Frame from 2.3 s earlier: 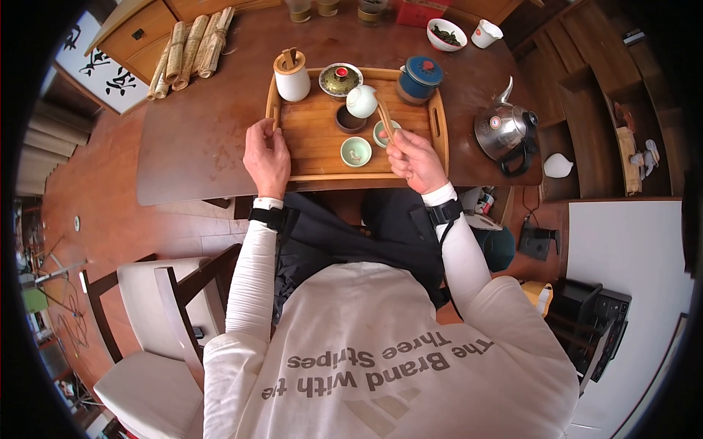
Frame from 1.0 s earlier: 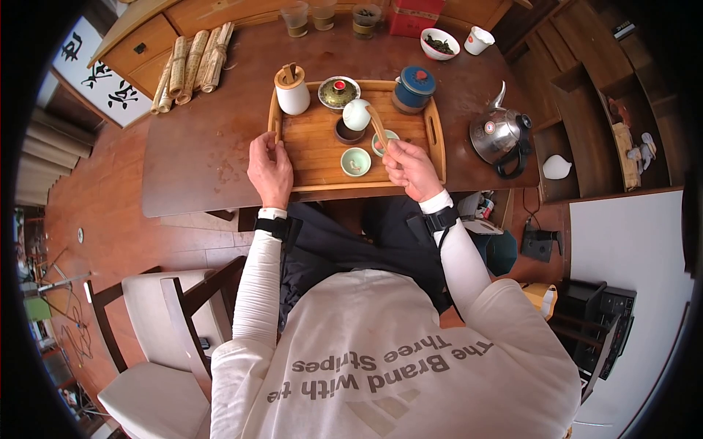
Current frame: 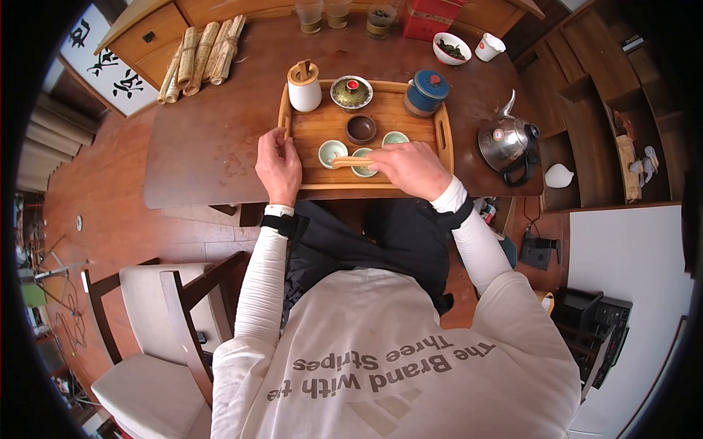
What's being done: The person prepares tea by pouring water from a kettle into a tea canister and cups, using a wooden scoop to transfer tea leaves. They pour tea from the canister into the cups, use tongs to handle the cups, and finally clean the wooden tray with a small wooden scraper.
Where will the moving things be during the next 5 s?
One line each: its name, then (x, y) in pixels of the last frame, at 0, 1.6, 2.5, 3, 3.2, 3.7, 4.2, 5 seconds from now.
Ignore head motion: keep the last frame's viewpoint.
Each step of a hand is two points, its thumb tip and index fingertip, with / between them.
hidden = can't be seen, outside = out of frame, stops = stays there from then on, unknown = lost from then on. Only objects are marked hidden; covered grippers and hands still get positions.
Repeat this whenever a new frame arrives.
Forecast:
wooden tea tongs: (355, 161) (410, 136) (388, 138) (373, 144) (378, 133) (427, 136) (416, 147) (410, 159)
right hand: (376, 166)/(375, 158) (423, 152)/(425, 146) (406, 150)/(407, 144) (392, 148)/(395, 150) (398, 142)/(400, 141) (442, 149)/(443, 144) (433, 156)/(435, 157) (430, 166)/(433, 164)

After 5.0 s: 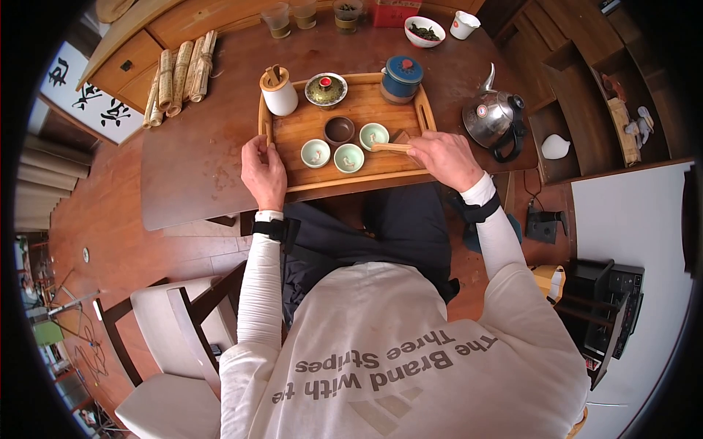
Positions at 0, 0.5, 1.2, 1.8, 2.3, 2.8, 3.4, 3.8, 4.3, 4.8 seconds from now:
wooden tea tongs: (392, 147) (389, 148) (382, 139) (369, 145) (348, 168) (218, 72) (244, 62) (270, 69) stops
left hand: (270, 146)/(264, 138) (270, 146)/(264, 138) (270, 147)/(265, 139) (273, 148)/(267, 139) (367, 175)/(370, 178) (220, 64)/(220, 80) (249, 56)/(240, 66) (266, 68)/(243, 55) (332, 102)/(323, 80) (345, 102)/(327, 82)
right hand: (412, 152)/(416, 149) (410, 151)/(412, 147) (406, 142)/(406, 135) (391, 159)/(384, 151) (373, 183)/(367, 181) (419, 129)/(417, 132) (414, 135)/(415, 136) (415, 136)/(416, 136) (416, 137)/(418, 141) (417, 137)/(419, 142)

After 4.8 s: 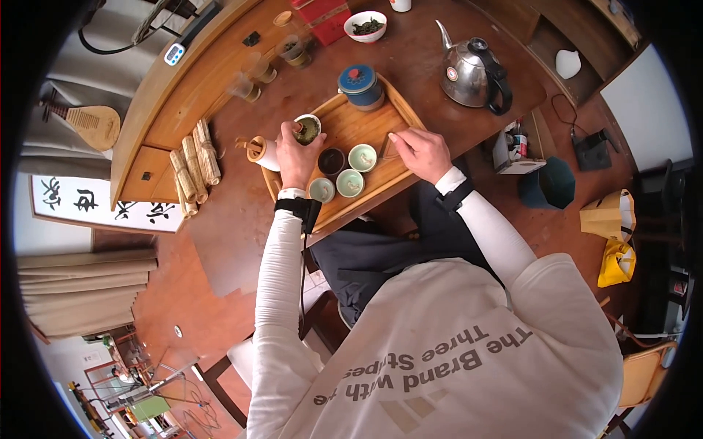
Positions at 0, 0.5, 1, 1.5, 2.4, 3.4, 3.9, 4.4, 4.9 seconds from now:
patterned gaiwan with red-knobbed lid: (305, 130) (308, 128) (303, 134) (293, 153) (285, 184) (312, 90) (338, 75) hidden hidden
blue lid with red knob: (356, 78) (356, 78) (356, 78) (356, 78) (358, 80) (407, 151) stops
left hand: (323, 136)/(299, 127) (324, 134)/(299, 129) (322, 141)/(296, 134) (313, 165)/(286, 155) (306, 189)/(282, 191) (339, 104)/(306, 89) (351, 92)/(343, 67) (358, 76)/(375, 66) (356, 76)/(373, 67)
right hand: (394, 138)/(400, 140) (395, 138)/(402, 143) (395, 139)/(402, 143) (396, 137)/(403, 142) (373, 96)/(376, 91) (411, 148)/(414, 140) (424, 131)/(431, 123) (517, 64)/(517, 70) (540, 64)/(537, 69)

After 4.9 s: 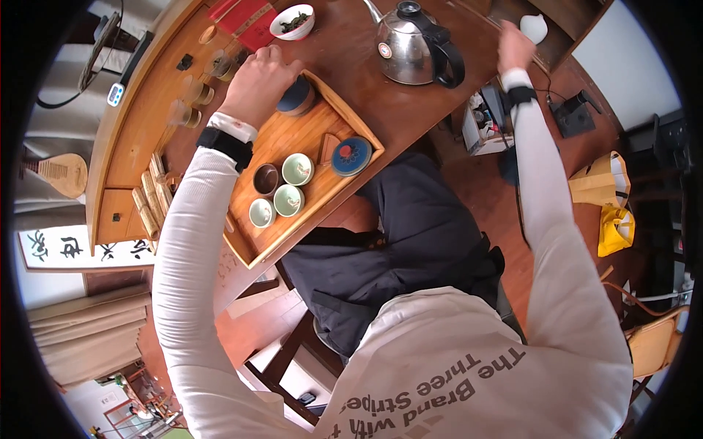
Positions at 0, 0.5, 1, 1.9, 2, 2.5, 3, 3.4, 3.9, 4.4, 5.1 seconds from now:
left hand: (269, 79)/(287, 65) (272, 76)/(287, 64) (287, 74)/(289, 68) (291, 79)/(291, 66) (290, 80)/(291, 66) (284, 77)/(289, 68) (288, 80)/(289, 67) (292, 82)/(290, 67) (283, 80)/(290, 70) stops
right hand: (496, 23)/(494, 29) (369, 89)/(385, 103) (365, 97)/(381, 107) stops

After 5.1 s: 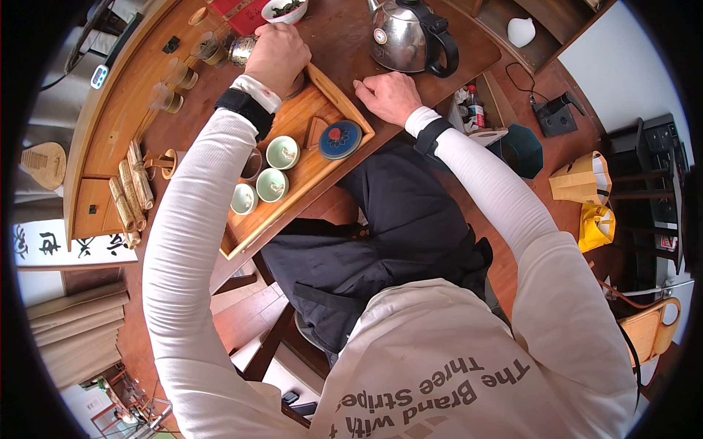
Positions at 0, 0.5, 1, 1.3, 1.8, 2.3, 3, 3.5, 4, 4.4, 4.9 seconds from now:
patterned gaiwan with red-knobbed lid: (243, 50) (244, 51) (244, 51) (244, 50) (244, 50) (244, 50) (239, 51) (240, 52) (240, 52) (240, 53) (261, 64)
left hand: (274, 60)/(283, 50) (279, 62)/(282, 50) (275, 62)/(283, 51) (275, 61)/(283, 51) (276, 60)/(284, 51) (278, 60)/(284, 50) (276, 57)/(282, 50) (278, 55)/(282, 50) (278, 58)/(282, 52) (278, 58)/(282, 51) (252, 66)/(260, 46)

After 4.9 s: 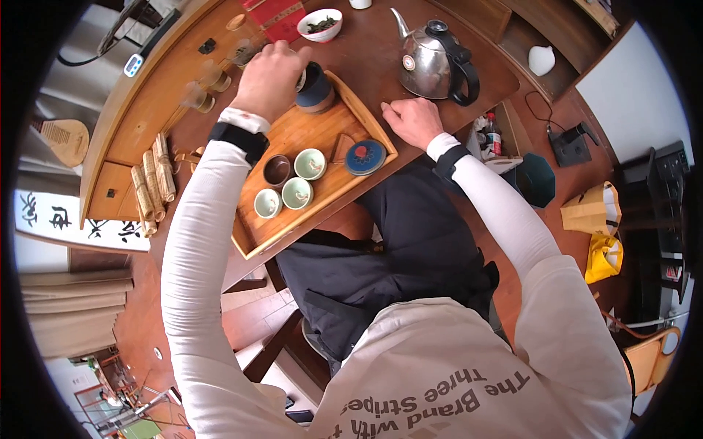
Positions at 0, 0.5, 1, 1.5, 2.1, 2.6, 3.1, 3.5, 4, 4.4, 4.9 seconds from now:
patterned gaiwan with red-knobbed lid: (298, 78) (249, 128) (256, 142) stops
blue lid with red knob: (365, 156) (365, 156) (365, 156) (362, 157) (301, 71) stops
left hand: (289, 79)/(299, 61) (267, 131)/(238, 130) (272, 144)/(246, 144) (239, 186)/(226, 180) (236, 216)/(233, 211) (235, 216)/(231, 213) stops
right hand: (384, 106)/(395, 117) (382, 108)/(395, 118) (380, 107)/(397, 116) (356, 155)/(362, 144) (290, 74)/(299, 61) (291, 78)/(301, 66) (288, 79)/(294, 66) (291, 77)/(299, 64) (295, 108)/(281, 74) (297, 113)/(280, 76) (297, 106)/(285, 71)

